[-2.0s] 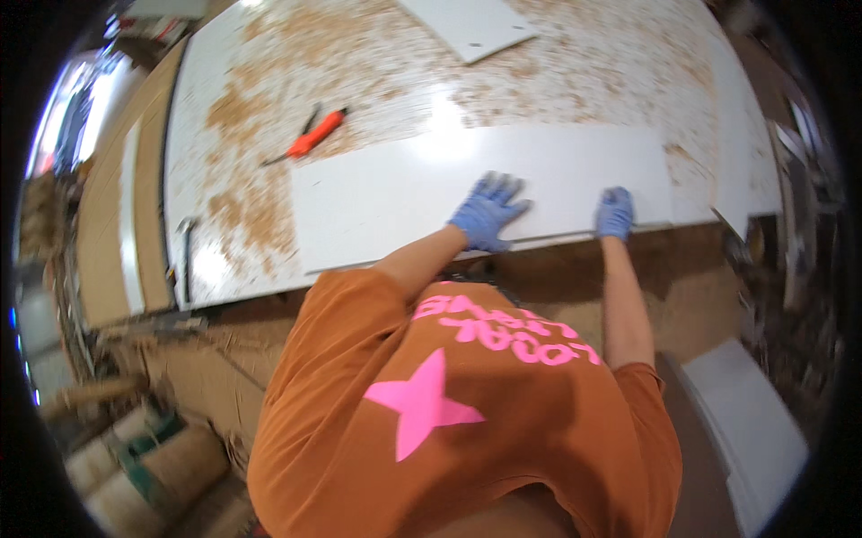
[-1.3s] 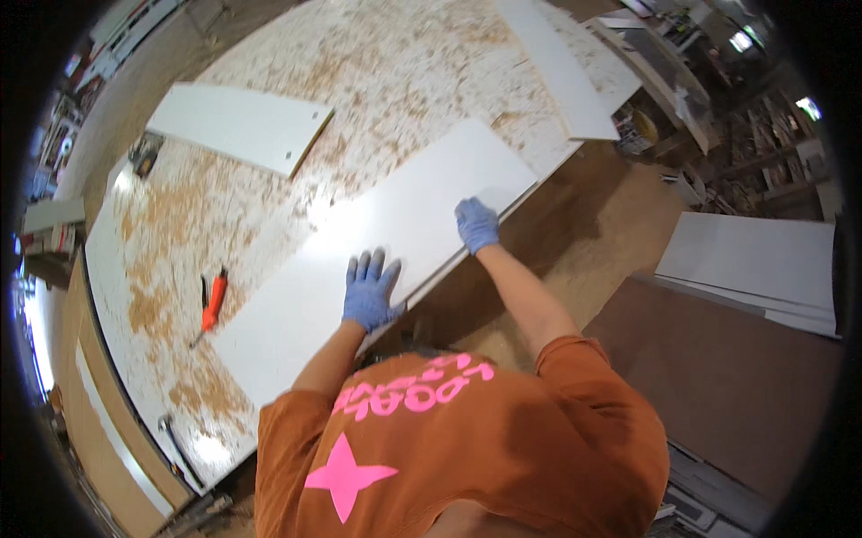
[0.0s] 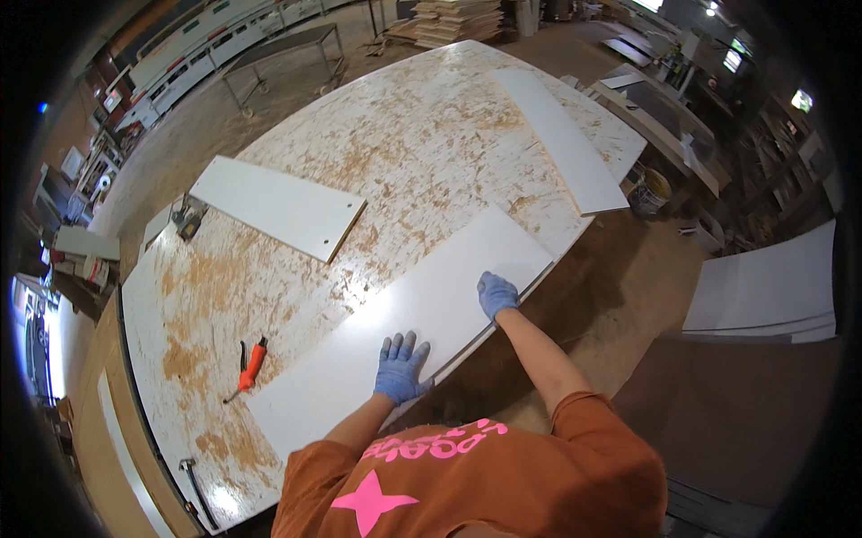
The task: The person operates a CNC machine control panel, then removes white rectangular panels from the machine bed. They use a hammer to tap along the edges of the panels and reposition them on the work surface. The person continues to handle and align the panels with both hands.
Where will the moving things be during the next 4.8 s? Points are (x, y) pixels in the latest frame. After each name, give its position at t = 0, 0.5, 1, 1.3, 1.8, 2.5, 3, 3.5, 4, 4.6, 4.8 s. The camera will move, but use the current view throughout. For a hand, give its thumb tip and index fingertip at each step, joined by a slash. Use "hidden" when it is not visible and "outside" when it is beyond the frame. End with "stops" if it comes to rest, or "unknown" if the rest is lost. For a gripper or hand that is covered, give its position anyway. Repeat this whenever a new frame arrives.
blue-handled claw hammer: (197, 490) (197, 490) (197, 490) (197, 490) (197, 490) (207, 475) (183, 528) (183, 533) (183, 537) stops
left hand: (432, 380)/(426, 343) (436, 379)/(431, 340) (433, 377)/(421, 346) (354, 442)/(333, 425) outside outside outside/(167, 535) stops
right hand: (485, 287)/(485, 284) (490, 278)/(494, 279) (486, 334)/(495, 335) (415, 412)/(419, 408) (239, 500)/(234, 486) (225, 477)/(212, 460) (189, 523)/(193, 515) (189, 526)/(190, 523) (189, 531)/(193, 530) stops

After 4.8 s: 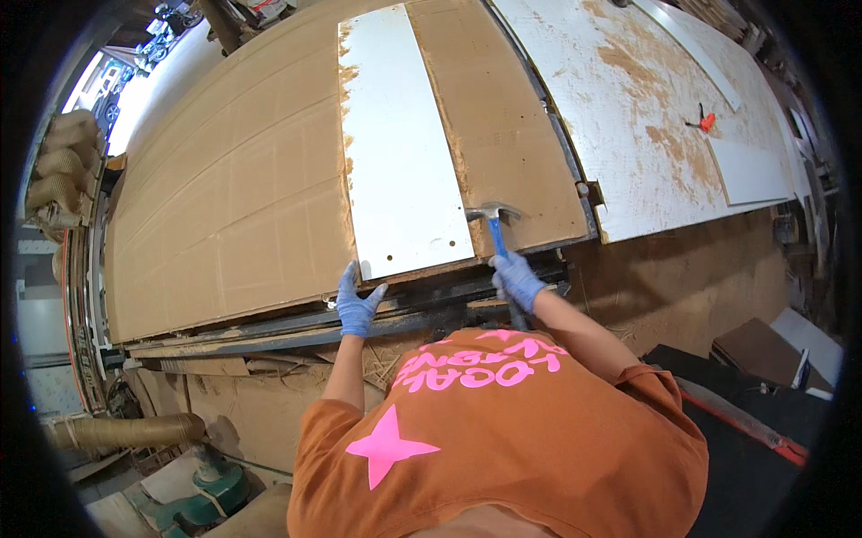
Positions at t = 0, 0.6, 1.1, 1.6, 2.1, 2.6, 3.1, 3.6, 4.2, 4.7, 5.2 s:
blue-handled claw hammer: (504, 257) (507, 266) (524, 255) (488, 269) (624, 204) (656, 169) stops
white rectangular panel with drilled holes: (396, 137) (396, 137) (396, 137) (384, 136) (383, 137) (382, 138) (382, 131) (372, 128) (514, 152) (533, 159) (538, 177)
left hand: (385, 286)/(352, 263) (376, 281)/(347, 263) (379, 280)/(350, 264) (365, 275)/(335, 264) (371, 286)/(341, 273) (352, 267)/(340, 269) (352, 269)/(347, 269) (320, 239)/(325, 245) (524, 285)/(520, 249) (451, 273)/(434, 240) (433, 273)/(421, 243)
right hand: (502, 250)/(500, 255) (505, 255)/(502, 262) (509, 253)/(508, 262) (480, 269)/(479, 276) (610, 195)/(613, 203) (428, 285)/(442, 245) (430, 241)/(442, 237) (422, 218)/(431, 222) (534, 242)/(519, 247) (521, 269)/(506, 279) (511, 304)/(512, 291)

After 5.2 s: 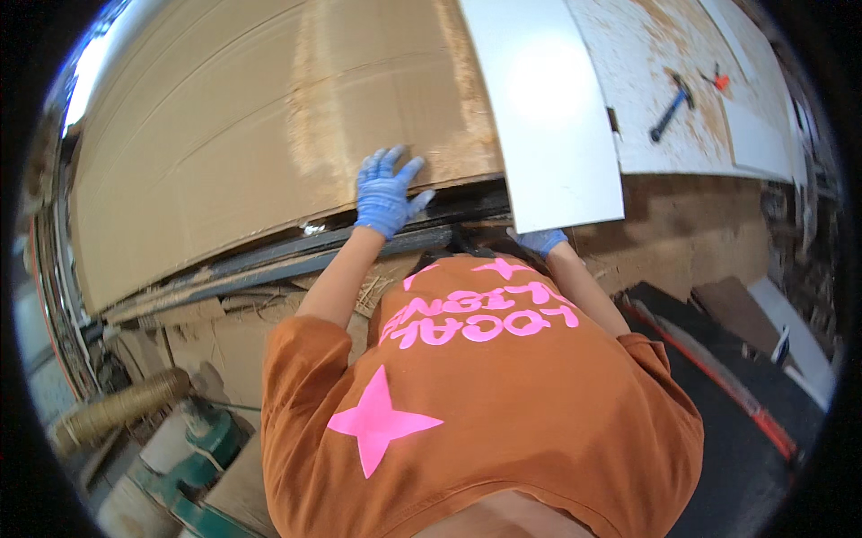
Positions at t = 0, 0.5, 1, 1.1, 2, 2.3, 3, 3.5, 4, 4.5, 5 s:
white rectangular panel with drilled holes: (545, 94) (536, 90) (533, 45) (534, 46) (535, 54) stops
left hand: (427, 190)/(415, 155) (442, 194)/(426, 157) (522, 170)/(509, 132) (520, 171)/(507, 132) (520, 138)/(502, 102) (516, 140)/(499, 103) (511, 139)/(495, 103) (510, 140)/(493, 104) (513, 136)/(497, 103) (507, 135)/(489, 103) (505, 133)/(489, 99)
right hand: (508, 226)/(508, 212) (578, 205)/(587, 198) (560, 183)/(562, 179) (562, 184)/(561, 177) (565, 193)/(570, 194) (561, 188)/(564, 187) (557, 189)/(559, 187) (555, 186)/(555, 182) (559, 184)/(560, 182) (551, 185)/(552, 181) (549, 178)/(554, 175)

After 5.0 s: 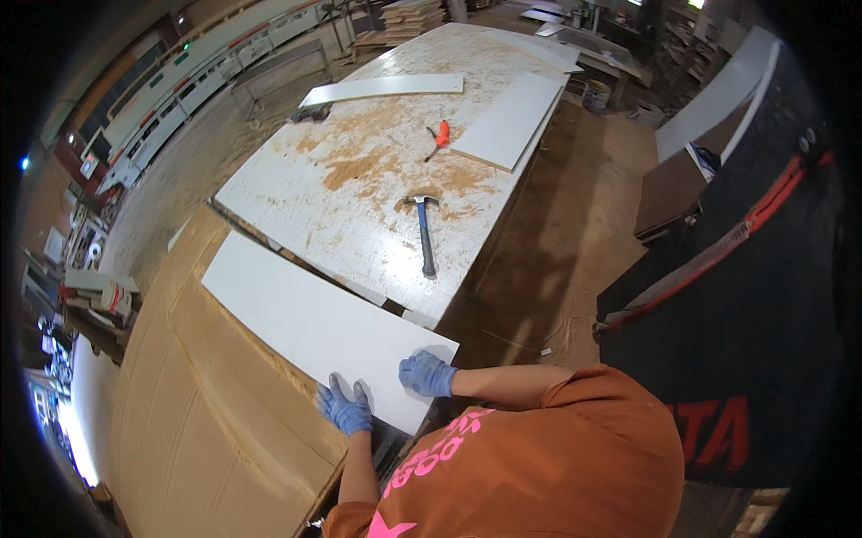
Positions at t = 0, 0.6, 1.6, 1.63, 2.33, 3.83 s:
right hand: (406, 384)/(406, 379) (404, 379)/(405, 376) (408, 379)/(408, 373) (407, 379)/(407, 373) (414, 378)/(412, 375) (419, 370)/(419, 369)

